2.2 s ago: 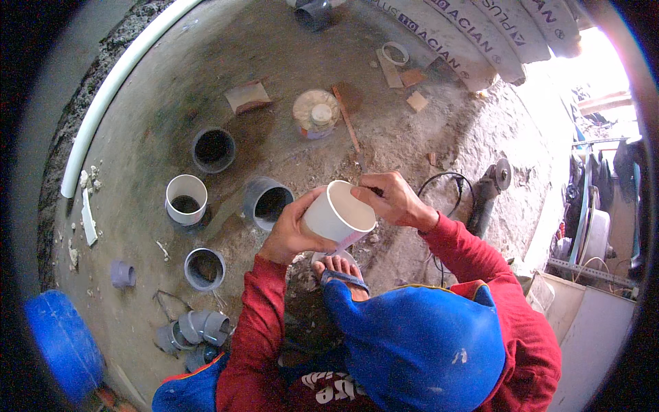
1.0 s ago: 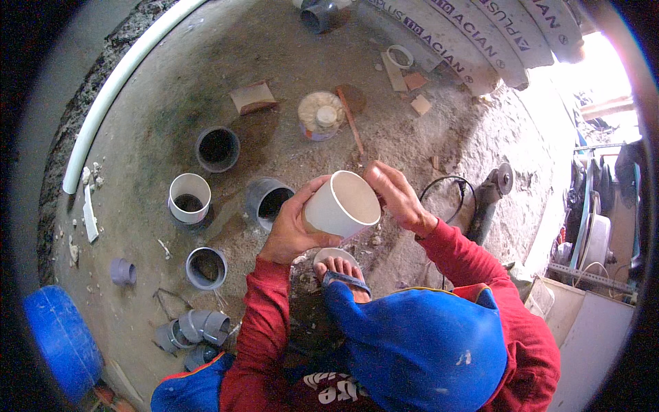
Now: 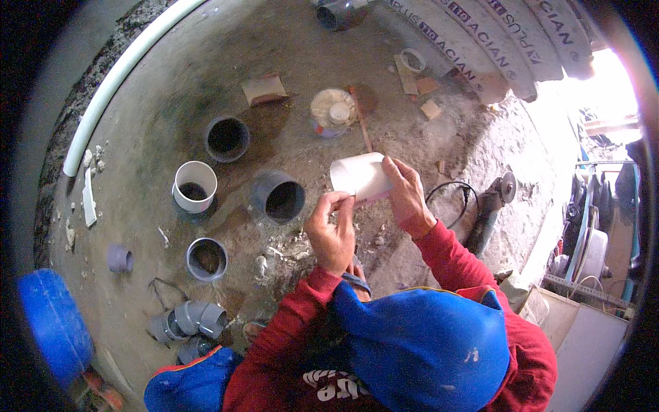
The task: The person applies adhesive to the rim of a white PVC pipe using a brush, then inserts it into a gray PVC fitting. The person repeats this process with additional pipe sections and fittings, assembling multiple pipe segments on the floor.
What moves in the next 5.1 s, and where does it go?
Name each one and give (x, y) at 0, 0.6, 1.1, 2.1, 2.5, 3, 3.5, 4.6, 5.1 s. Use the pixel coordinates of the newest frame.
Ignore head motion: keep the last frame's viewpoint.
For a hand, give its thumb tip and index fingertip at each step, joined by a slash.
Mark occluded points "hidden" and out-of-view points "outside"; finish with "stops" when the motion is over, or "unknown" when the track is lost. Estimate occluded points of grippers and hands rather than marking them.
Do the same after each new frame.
short white PVC pipe with red print: (361, 177) (359, 175) (347, 181) (347, 185) (349, 190) (351, 197) (358, 200) stops
left hand: (347, 198)/(343, 192) (349, 197)/(342, 193) (374, 203)/(329, 168) (368, 205)/(340, 168) (368, 207)/(345, 175) (367, 208)/(350, 186) (376, 209)/(360, 192) (372, 212)/(348, 187) (370, 213)/(353, 190)
right hand: (385, 160)/(373, 168) (389, 159)/(368, 164) (366, 181)/(345, 177) (394, 148)/(385, 161) (374, 168)/(372, 165) (365, 177)/(365, 172) (371, 179)/(368, 176) (368, 177)/(367, 178) (367, 189)/(365, 184)

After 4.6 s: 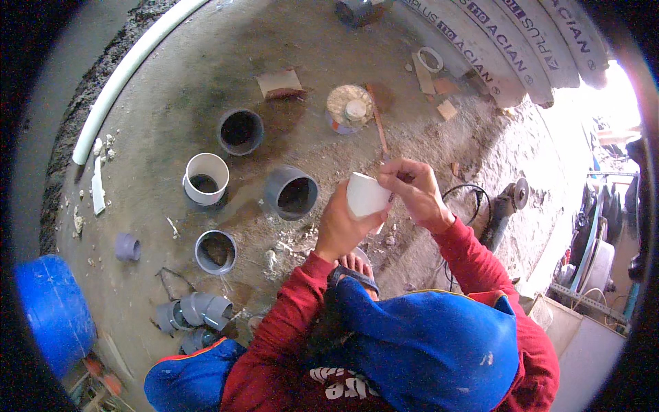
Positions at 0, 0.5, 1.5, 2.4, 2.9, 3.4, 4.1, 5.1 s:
short white PVC pipe with red print: (369, 199) (366, 202) (368, 195) (366, 202) (375, 200) (373, 175) (370, 176) (371, 158)
left hand: (385, 212)/(362, 185) (383, 213)/(366, 189) (382, 216)/(356, 173) (373, 205)/(367, 189) (381, 202)/(378, 196) (367, 197)/(360, 194) (364, 194)/(362, 197) (374, 210)/(373, 211)
right hand: (383, 177)/(381, 178) (381, 188)/(380, 184) (392, 181)/(392, 181) (387, 177)/(385, 171) (383, 181)/(383, 175) (394, 161)/(391, 155) (388, 168)/(385, 164) (370, 176)/(373, 166)

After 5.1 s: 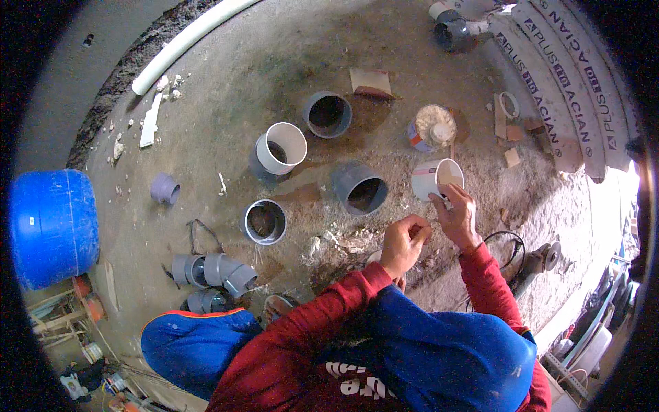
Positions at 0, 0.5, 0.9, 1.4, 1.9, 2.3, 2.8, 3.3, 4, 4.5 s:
left hand: (427, 229)/(426, 231) (422, 207)/(435, 216) (510, 245)/(508, 173) (230, 125)/(216, 136) (277, 198)/(278, 197) (317, 255)/(309, 244) (378, 305)/(383, 293) (395, 302)/(400, 268) (321, 251)/(323, 248) (337, 218)/(344, 200)
right hand: (434, 198)/(439, 189) (440, 190)/(442, 172) (481, 197)/(444, 174) (561, 292)/(561, 281) (552, 329)/(555, 321) (418, 229)/(416, 229) (445, 216)/(412, 203) (368, 304)/(353, 303) (447, 148)/(453, 132) (437, 134)/(431, 115)

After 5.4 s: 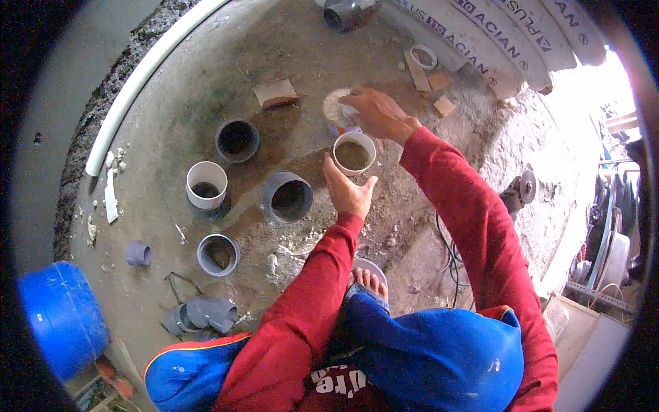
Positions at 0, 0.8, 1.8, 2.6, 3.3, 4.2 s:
short white PVC pipe with red print: (353, 153) (357, 159) (327, 123) (313, 132) (295, 126) (289, 122)
white adhesive cap with brush: (349, 106) (363, 95) (383, 95) stops
left hand: (373, 177)/(325, 154) (373, 173)/(337, 147) (337, 143)/(309, 99) (326, 135)/(306, 109) (294, 114)/(289, 110) (276, 113)/(279, 108)
right hand: (349, 121)/(340, 103) (364, 105)/(354, 88) (381, 97)/(384, 85) (378, 98)/(380, 79) (376, 102)/(379, 85) (373, 101)/(377, 80)

